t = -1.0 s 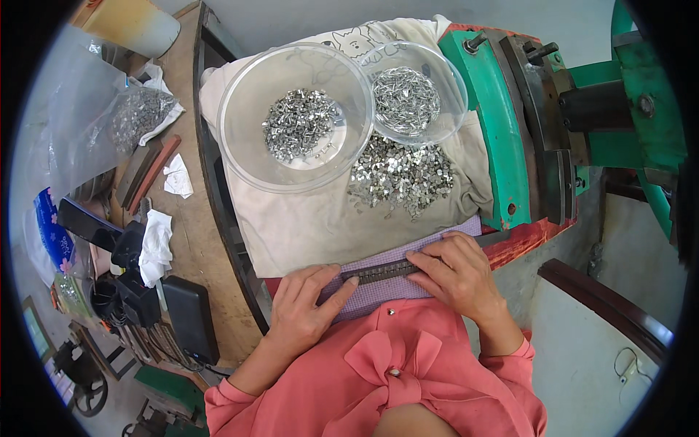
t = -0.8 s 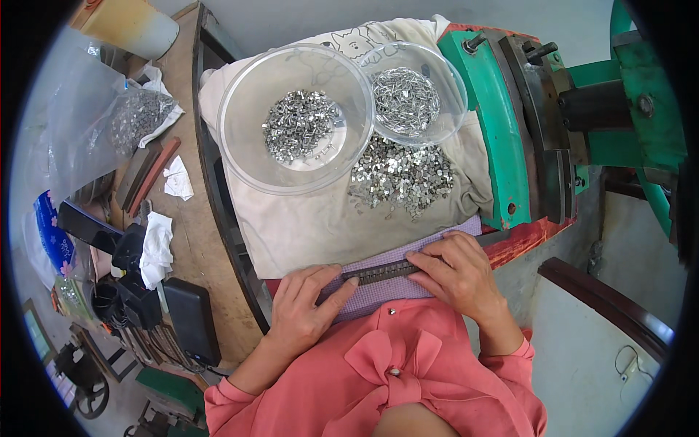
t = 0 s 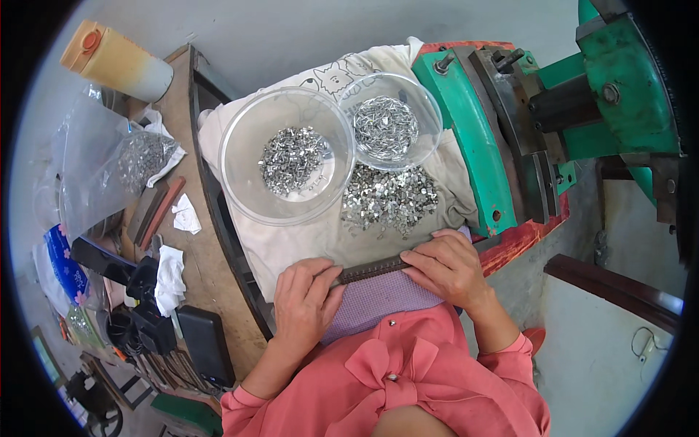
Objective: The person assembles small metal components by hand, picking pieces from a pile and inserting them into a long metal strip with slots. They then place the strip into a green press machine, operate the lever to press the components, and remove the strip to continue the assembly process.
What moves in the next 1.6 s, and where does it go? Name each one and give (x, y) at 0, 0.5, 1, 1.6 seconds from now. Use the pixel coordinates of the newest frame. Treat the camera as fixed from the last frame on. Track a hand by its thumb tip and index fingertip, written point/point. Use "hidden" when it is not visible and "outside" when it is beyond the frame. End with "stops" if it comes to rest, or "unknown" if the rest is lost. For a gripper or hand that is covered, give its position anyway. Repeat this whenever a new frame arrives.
right hand: (408, 270)/(408, 257) (420, 239)/(422, 225) (414, 178)/(418, 170) (369, 137)/(368, 122)

